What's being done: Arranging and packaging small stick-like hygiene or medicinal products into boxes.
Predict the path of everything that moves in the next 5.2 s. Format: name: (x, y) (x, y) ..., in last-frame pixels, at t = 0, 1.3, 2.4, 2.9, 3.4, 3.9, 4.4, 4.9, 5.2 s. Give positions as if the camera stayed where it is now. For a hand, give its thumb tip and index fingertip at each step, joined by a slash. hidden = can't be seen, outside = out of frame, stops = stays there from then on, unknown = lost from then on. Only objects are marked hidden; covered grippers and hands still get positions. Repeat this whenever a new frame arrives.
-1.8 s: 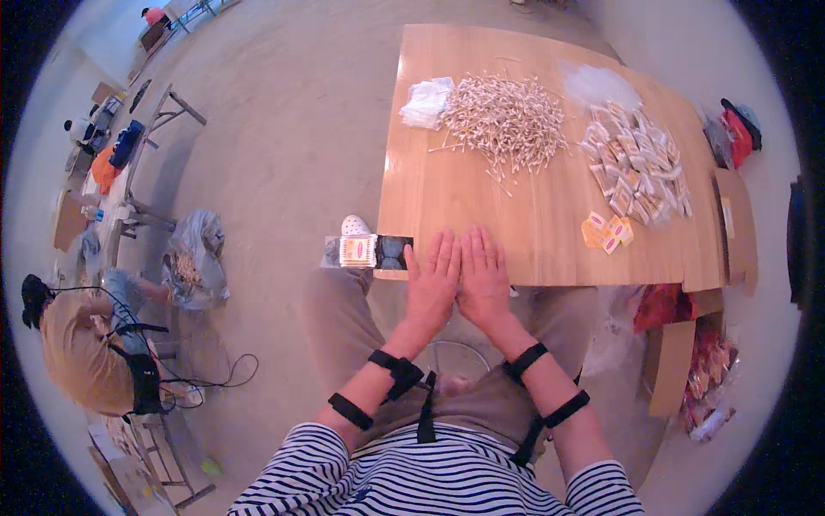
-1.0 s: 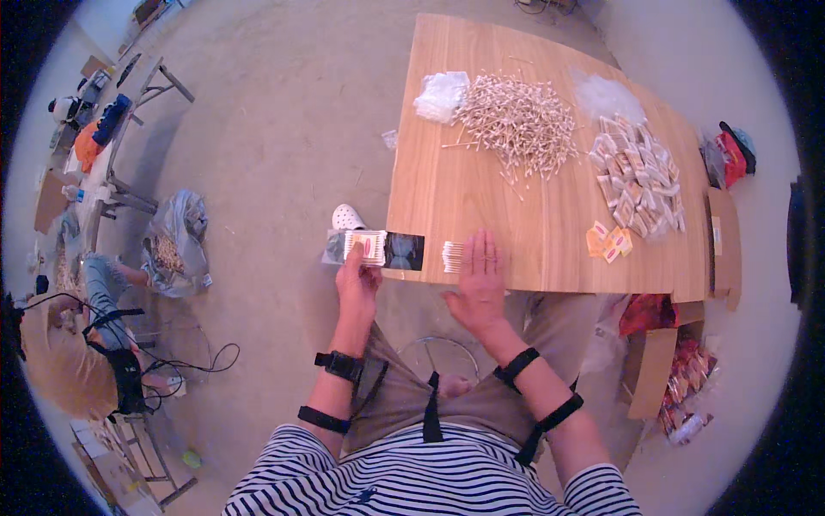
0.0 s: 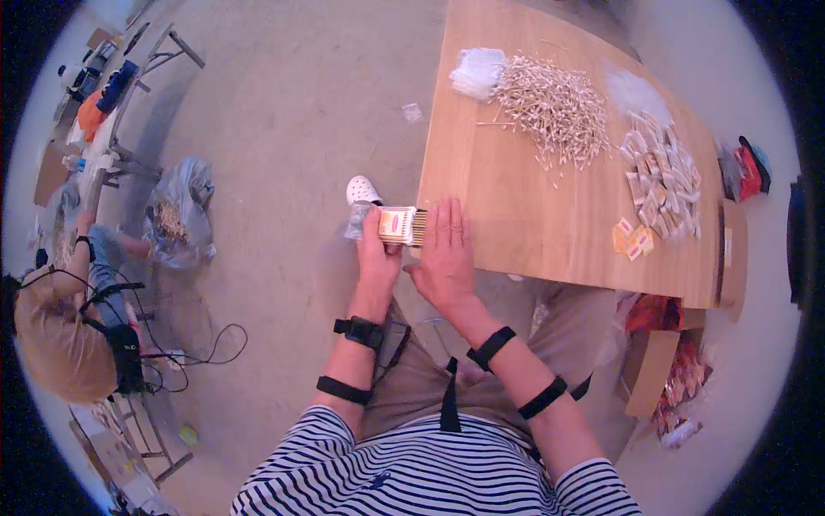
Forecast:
left hand: (392, 223)/(385, 209) (377, 206)/(382, 206) (367, 205)/(371, 203) (365, 205)/(369, 203) (366, 206)/(370, 203) (366, 205)/(372, 205) (351, 198)/(330, 186) (494, 161)/(485, 123) (486, 190)/(481, 149)
right hand: (415, 263)/(436, 207) (410, 263)/(446, 207) (415, 263)/(435, 202) (406, 264)/(430, 204) (410, 262)/(426, 206) (428, 262)/(453, 209) (507, 188)/(534, 158) (501, 218)/(527, 181) (499, 217)/(524, 182)

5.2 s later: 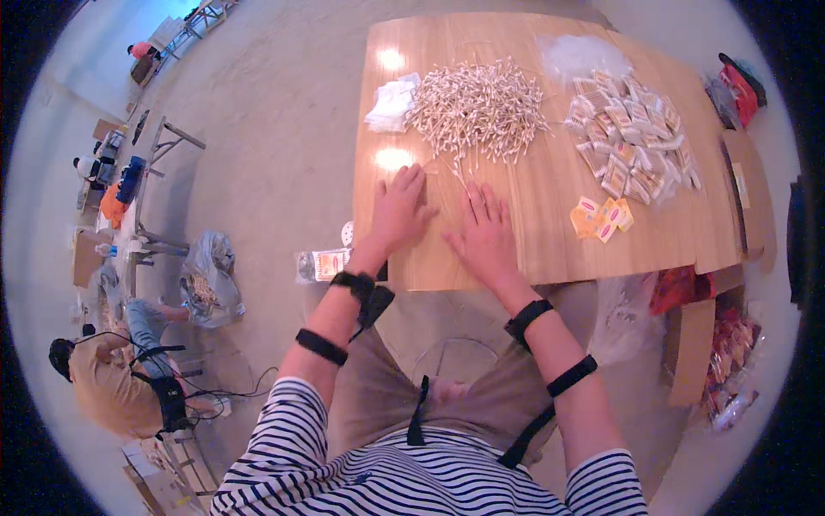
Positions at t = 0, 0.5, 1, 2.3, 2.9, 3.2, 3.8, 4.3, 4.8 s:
left hand: (433, 212)/(419, 174) (442, 281)/(433, 241) (447, 281)/(439, 246) (451, 296)/(439, 247) (463, 294)/(451, 224) stops
right hand: (448, 235)/(465, 193) (459, 221)/(466, 194) (396, 199)/(405, 162) (459, 241)/(459, 234) (501, 214)/(507, 206) (484, 222)/(488, 216) (516, 211)/(518, 206) (496, 203)/(497, 194) (489, 199)/(487, 193)

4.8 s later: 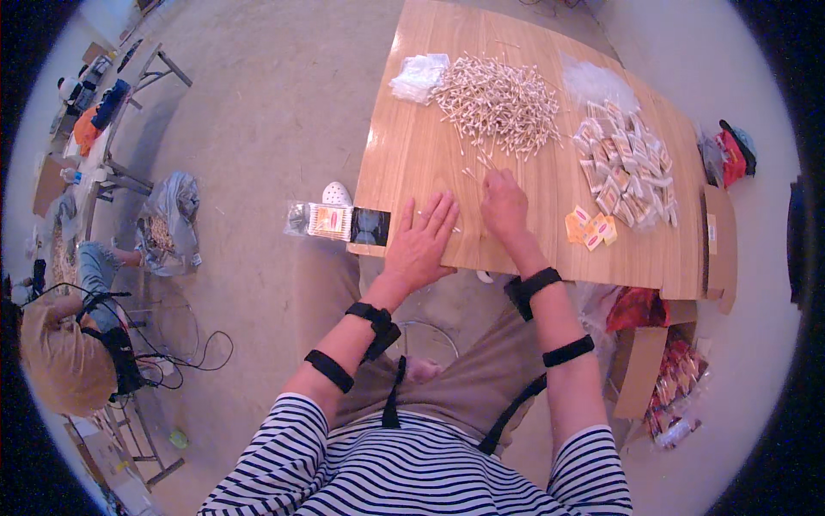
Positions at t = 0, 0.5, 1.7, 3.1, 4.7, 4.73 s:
right hand: (490, 189)/(488, 183) (486, 188)/(483, 185) (495, 191)/(499, 189) (488, 208)/(488, 204) (472, 210)/(473, 209) (467, 214)/(469, 213)

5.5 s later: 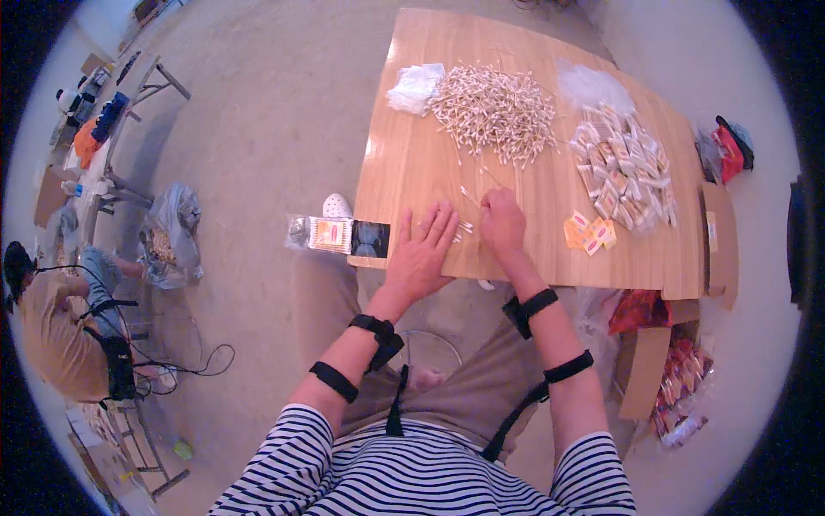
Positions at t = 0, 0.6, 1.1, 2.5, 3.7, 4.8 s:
right hand: (485, 204)/(485, 203) (478, 167)/(480, 166) (498, 191)/(507, 187) (484, 210)/(489, 209) (479, 198)/(483, 195) (467, 218)/(463, 209)

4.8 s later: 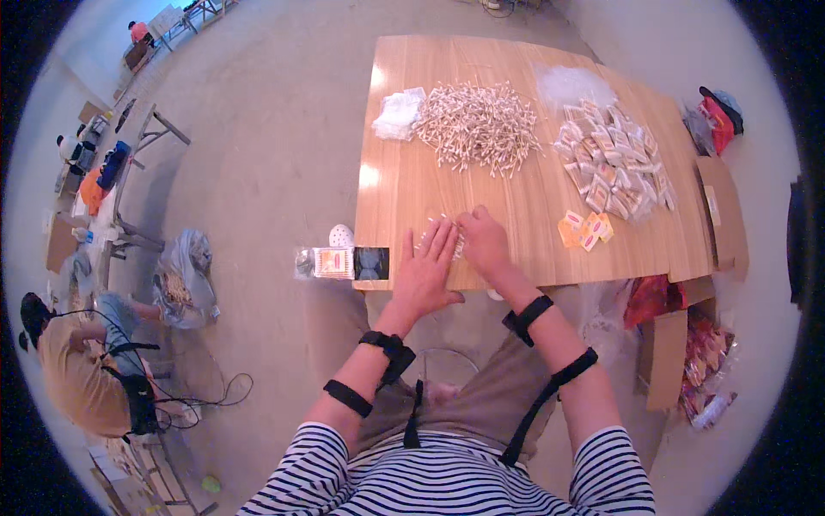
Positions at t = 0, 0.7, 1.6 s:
bunch of wooden cotton swabs: (454, 241) (456, 253) (429, 253)
left hand: (459, 300)/(453, 229) (444, 299)/(448, 235) (421, 305)/(411, 237)
right hand: (467, 233)/(463, 225) (452, 302)/(470, 241) (441, 286)/(448, 235)

